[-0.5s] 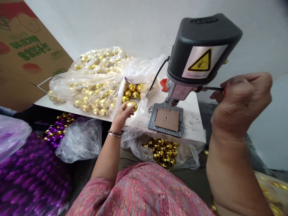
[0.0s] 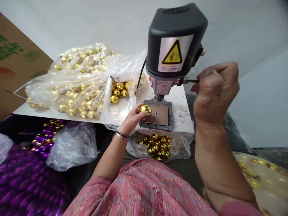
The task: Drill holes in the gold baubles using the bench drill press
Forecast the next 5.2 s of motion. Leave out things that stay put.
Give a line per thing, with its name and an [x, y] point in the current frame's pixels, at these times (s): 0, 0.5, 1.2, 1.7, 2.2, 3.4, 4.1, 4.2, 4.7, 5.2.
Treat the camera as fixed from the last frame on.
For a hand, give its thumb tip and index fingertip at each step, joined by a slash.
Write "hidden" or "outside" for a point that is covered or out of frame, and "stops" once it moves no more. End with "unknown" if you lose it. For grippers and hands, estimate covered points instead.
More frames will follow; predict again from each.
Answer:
drill press feed lever with red grip: [196, 81] [195, 82] [194, 83] [195, 93] [192, 96] [196, 82] [196, 83] [198, 81] [197, 64] [194, 66]
gold bauble: [145, 110] [154, 110] [158, 110] [158, 111] [158, 110] hidden hidden hidden hidden hidden
gold bauble: [114, 99] [114, 99] [114, 99] [114, 99] [114, 99] hidden [127, 101] [135, 107] [151, 111] [155, 110]
left hand: [148, 111]/[145, 104] [155, 115]/[154, 106] [160, 115]/[158, 106] [159, 115]/[158, 107] [158, 115]/[158, 105] [119, 102]/[121, 95] [130, 103]/[129, 99] [136, 105]/[137, 104] [155, 111]/[151, 110] [157, 115]/[155, 107]
right hand: [206, 69]/[197, 78] [204, 69]/[201, 81] [200, 74]/[196, 82] [190, 94]/[188, 98] [191, 100]/[186, 100] [204, 70]/[204, 78] [207, 73]/[202, 84] [208, 66]/[207, 78] [215, 16]/[208, 38] [202, 16]/[209, 34]

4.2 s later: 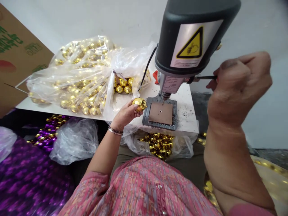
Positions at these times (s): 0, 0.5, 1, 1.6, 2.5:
drill press feed lever with red grip: [212, 77] [210, 59] [207, 61] [213, 76] [204, 93]
gold bauble: [139, 104] [157, 108] [162, 108] stops
left hand: [140, 102]/[141, 102] [159, 109]/[155, 108] [161, 113]/[159, 105] [163, 115]/[162, 104] [163, 115]/[163, 106]
right hand: [227, 61]/[223, 75] [239, 0]/[228, 27] [223, 1]/[231, 23] [221, 57]/[235, 68] [204, 97]/[199, 97]

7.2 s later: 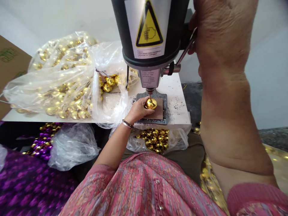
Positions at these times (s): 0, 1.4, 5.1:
left hand: [153, 111]/[152, 100] [154, 111]/[154, 103] [116, 114]/[111, 103]

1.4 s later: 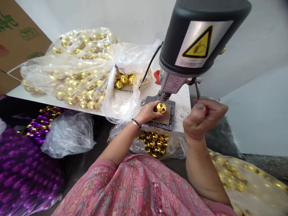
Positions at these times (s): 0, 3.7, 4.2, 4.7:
drill press feed lever with red grip: [200, 98] hidden hidden [214, 62]
gold bauble: hidden [120, 106] [139, 114] [143, 110]
left hand: [161, 116]/[162, 107] [123, 111]/[120, 99] [135, 109]/[138, 106] [145, 108]/[143, 107]

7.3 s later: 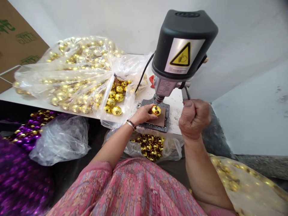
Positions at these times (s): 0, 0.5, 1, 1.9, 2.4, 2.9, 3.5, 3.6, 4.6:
drill press feed lever with red grip: [189, 98] [199, 82] [199, 84] [197, 84] [197, 84] [196, 92] [191, 98] [190, 98] [198, 86]
gold bauble: [117, 111] [117, 111] [118, 111] [150, 108] [154, 110] [155, 110] [155, 111] [155, 111] [148, 147]
left hand: [157, 118]/[157, 110] [155, 121]/[155, 114] [112, 107]/[115, 106] [152, 110]/[150, 109] [155, 114]/[153, 109] [156, 116]/[156, 109] [156, 117]/[156, 108] [156, 117]/[156, 107] [144, 115]/[142, 109]
right hand: [184, 106]/[180, 105] [211, 60]/[207, 76] [212, 67]/[209, 78] [209, 64]/[204, 80] [207, 66]/[208, 81] [196, 88]/[189, 95] [193, 102]/[186, 102] [193, 103]/[185, 102] [213, 71]/[204, 84]

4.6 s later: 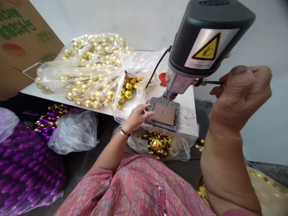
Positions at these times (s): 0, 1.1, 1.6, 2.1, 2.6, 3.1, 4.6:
drill press feed lever with red grip: [218, 83] hidden [221, 68] [221, 73] [212, 93] [207, 96] [213, 84]
gold bauble: [128, 94] [150, 106] [160, 107] [163, 109] [164, 109] [164, 109] hidden
left hand: [152, 113]/[151, 107] [152, 107]/[152, 104] [161, 110]/[160, 105] [164, 115]/[164, 103] [165, 115]/[165, 104] [165, 115]/[165, 105] [123, 99]/[125, 95]

